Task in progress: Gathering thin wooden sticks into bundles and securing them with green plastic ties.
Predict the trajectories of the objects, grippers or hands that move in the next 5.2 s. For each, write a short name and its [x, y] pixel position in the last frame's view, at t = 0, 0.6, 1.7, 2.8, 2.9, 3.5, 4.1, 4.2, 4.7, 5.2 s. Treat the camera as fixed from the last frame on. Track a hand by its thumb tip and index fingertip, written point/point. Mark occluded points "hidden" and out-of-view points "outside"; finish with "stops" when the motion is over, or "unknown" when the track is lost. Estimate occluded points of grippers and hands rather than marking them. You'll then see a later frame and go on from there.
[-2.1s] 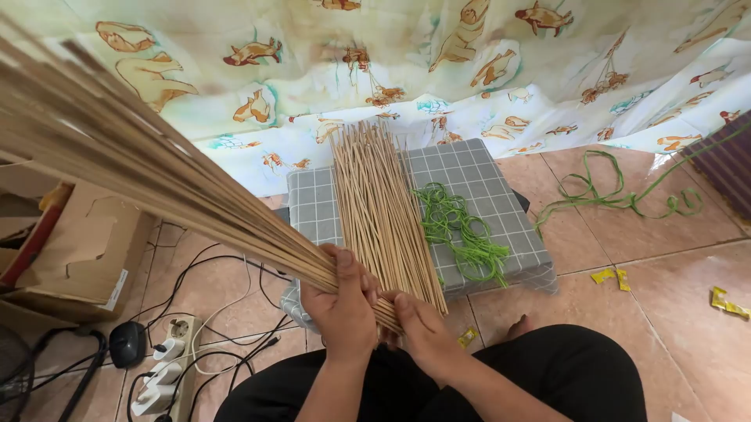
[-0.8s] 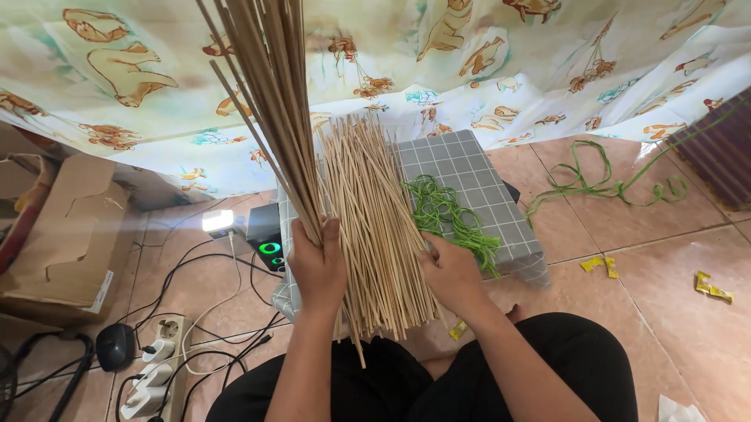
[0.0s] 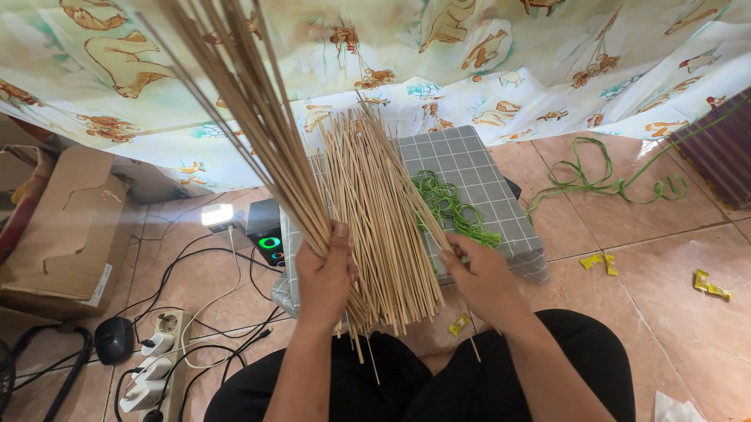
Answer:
bundle of thin wooden sticks: [279, 164] [366, 191] [294, 181] [231, 197] [230, 197] [286, 175] [268, 173] [264, 172] [280, 187] [268, 202]
few thin wooden sticks: [420, 205] [407, 214] hidden hidden hidden hidden hidden hidden hidden hidden
few thin wooden sticks: hidden hidden hidden hidden hidden [412, 222] [425, 214] [427, 212] [357, 240] hidden
left hand: [337, 225]/[347, 233] [426, 264]/[411, 263] [388, 255]/[396, 249] [367, 246]/[364, 241] [370, 247]/[367, 242] [314, 224]/[319, 230] [338, 234]/[340, 229] [336, 233]/[342, 231] [366, 251]/[369, 232] [349, 243]/[358, 245]
right hand: [445, 256]/[440, 244] [425, 260]/[414, 245] [397, 281]/[394, 242] [401, 287]/[386, 262] [402, 289]/[388, 258] [422, 263]/[427, 251] [445, 254]/[442, 233] [447, 257]/[447, 238] [404, 294]/[393, 278] [400, 293]/[393, 282]

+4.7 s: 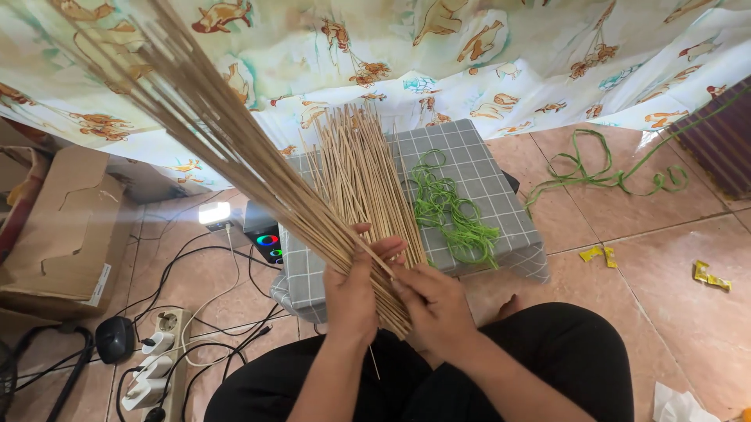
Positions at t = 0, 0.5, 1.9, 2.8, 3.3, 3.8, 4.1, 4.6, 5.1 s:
bundle of thin wooden sticks: [272, 182] [261, 197] [249, 159] [248, 185] [305, 153] [264, 170] [320, 175] [339, 192] [335, 199]
few thin wooden sticks: hidden hidden hidden hidden [383, 228] [407, 203] [393, 217] [400, 226] hidden
left hand: [361, 245]/[364, 226] [343, 237]/[353, 240] [323, 221]/[326, 224] [351, 234]/[357, 224] [334, 210]/[321, 227] [334, 224]/[343, 225] [372, 228]/[377, 230] [390, 239]/[392, 238] [405, 234]/[390, 232]
right hand: [399, 288]/[388, 272] [395, 287]/[389, 277] [414, 273]/[408, 239] [432, 254]/[407, 260] [398, 271]/[390, 245] [446, 259]/[436, 234] [433, 262]/[425, 236] [426, 259]/[424, 236] [412, 272]/[408, 250]

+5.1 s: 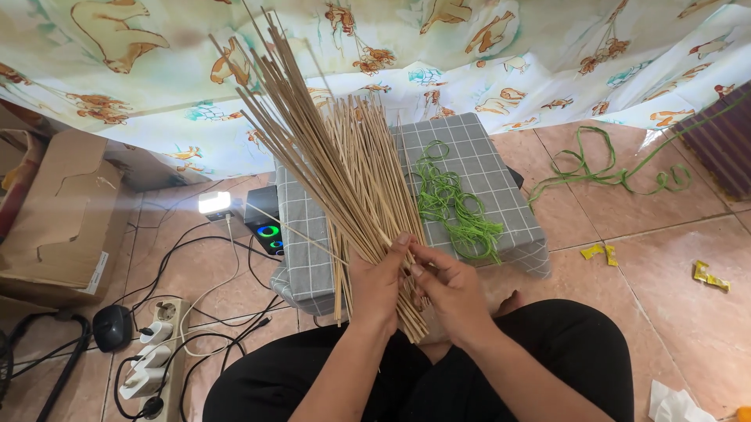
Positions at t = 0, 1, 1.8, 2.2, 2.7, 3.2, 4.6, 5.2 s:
bundle of thin wooden sticks: [337, 193] [266, 186] [214, 187] [232, 178] [232, 185] [222, 170] [509, 183] [547, 169]
left hand: [408, 231]/[393, 228] [378, 243]/[373, 231] [321, 232]/[336, 250] [309, 230]/[311, 233] [314, 230]/[321, 232] [341, 232]/[342, 226] [445, 325]/[453, 315] [470, 328]/[455, 295]
right hand: [414, 269]/[410, 246] [402, 290]/[415, 260] [383, 298]/[378, 258] [381, 288]/[386, 273] [412, 286]/[416, 283] [390, 298]/[385, 292] [438, 274]/[423, 191] [455, 241]/[467, 224]

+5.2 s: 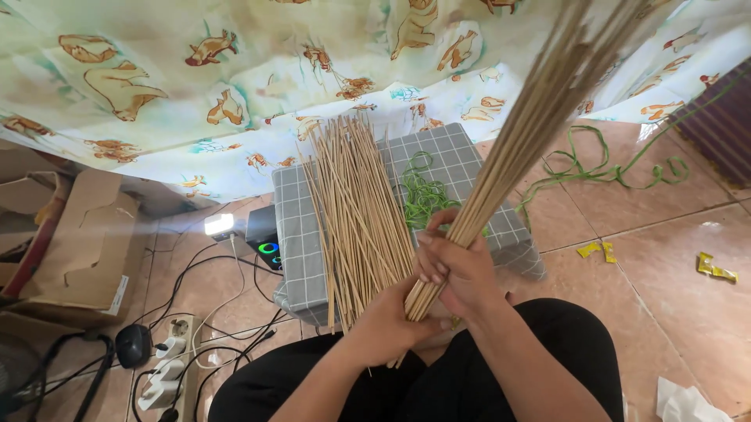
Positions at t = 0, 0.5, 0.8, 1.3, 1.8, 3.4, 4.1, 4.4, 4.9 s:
bundle of thin wooden sticks: [505, 170] [319, 174] [322, 162] [338, 149] [350, 124] [328, 140] [326, 145] [271, 160] [262, 172]
green plastic tie: hidden hidden [426, 203] [394, 169] [393, 181] [355, 252] [386, 228] [400, 217] hidden
left hand: [442, 326]/[433, 296] [359, 253]/[370, 242] [359, 254]/[365, 249] [363, 210]/[366, 203] [385, 184]/[377, 176] [328, 242]/[324, 258] [338, 215]/[334, 240] [343, 218]/[359, 233] [351, 232]/[368, 267]
right hand: [421, 243]/[431, 227] [469, 187]/[466, 170] [433, 209]/[426, 191] [406, 155]/[399, 148] [402, 171]/[391, 170] [652, 294]/[655, 285] [473, 232]/[462, 226] [395, 282]/[393, 256] [372, 312]/[384, 319]

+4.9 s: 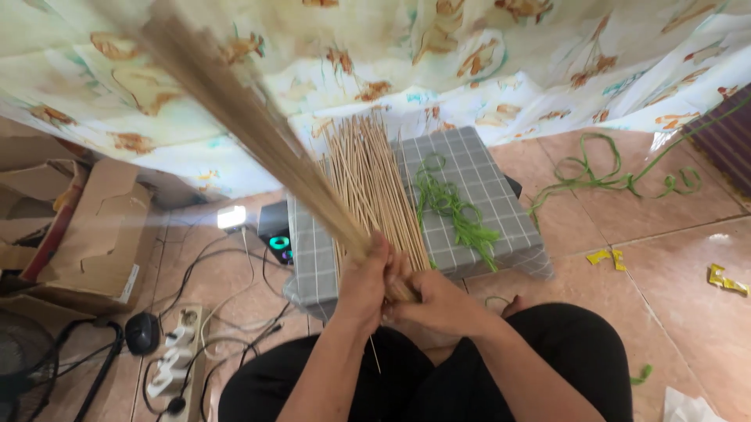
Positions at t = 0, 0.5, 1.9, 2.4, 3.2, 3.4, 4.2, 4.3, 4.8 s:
bundle of thin wooden sticks: [287, 164] [298, 152] [345, 300] [305, 290] [325, 331] [376, 279] [229, 318] [221, 316] [228, 299]
green plastic tie: hidden hidden [402, 240] [392, 249] [360, 244] [364, 237] [461, 262] [416, 257] [436, 291]
left hand: [372, 227]/[388, 262] [410, 243]/[389, 218] [410, 302]/[398, 279] [376, 227]/[365, 239] [414, 288]/[405, 295] [412, 301]/[391, 303] [405, 306]/[385, 301] [385, 302]/[373, 297] [398, 317]/[385, 316]
right hand: [390, 306]/[401, 314] [407, 296]/[406, 295] [431, 270]/[417, 249] [417, 264]/[412, 261] [413, 288]/[403, 283] [416, 301]/[409, 299] [432, 297]/[419, 292] [428, 327]/[424, 326] [471, 289]/[463, 285]

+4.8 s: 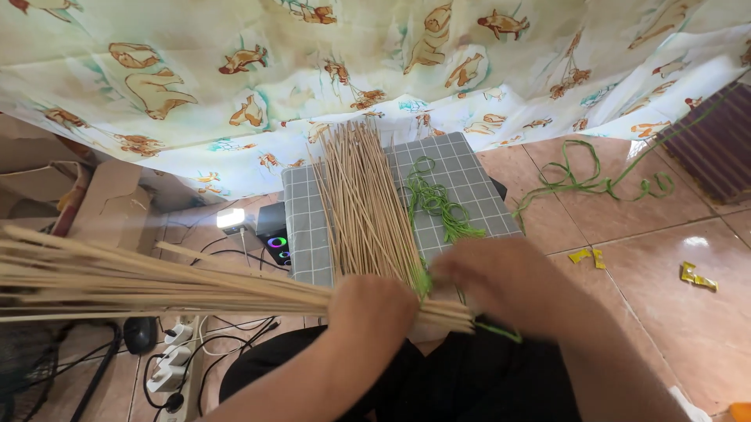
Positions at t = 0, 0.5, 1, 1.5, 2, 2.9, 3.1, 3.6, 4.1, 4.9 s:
bundle of thin wooden sticks: [235, 291] [220, 307] [249, 321] [272, 329] [268, 343] [222, 300] [244, 324] [261, 299] [379, 341] [405, 309]
green plastic tie: [422, 285] [392, 267] [407, 278] [424, 288] [432, 316] [420, 312] [401, 294] [418, 336] [408, 284] [416, 261]
left hand: [388, 310]/[377, 310] [362, 269]/[357, 274] [388, 283]/[374, 281] [403, 291]/[392, 275] [393, 312]/[387, 308] [382, 311]/[372, 318] [373, 291]/[367, 287] [400, 328]/[390, 313] [434, 309]/[405, 310] [404, 243]/[414, 248]
right hand: [452, 280]/[445, 277] [430, 365]/[430, 358] [424, 338]/[416, 338] [435, 307]/[415, 301] [436, 302]/[424, 278] [457, 323]/[461, 324] [422, 298]/[408, 283] [421, 298]/[425, 303] [425, 304]/[405, 289] [432, 266]/[433, 271]

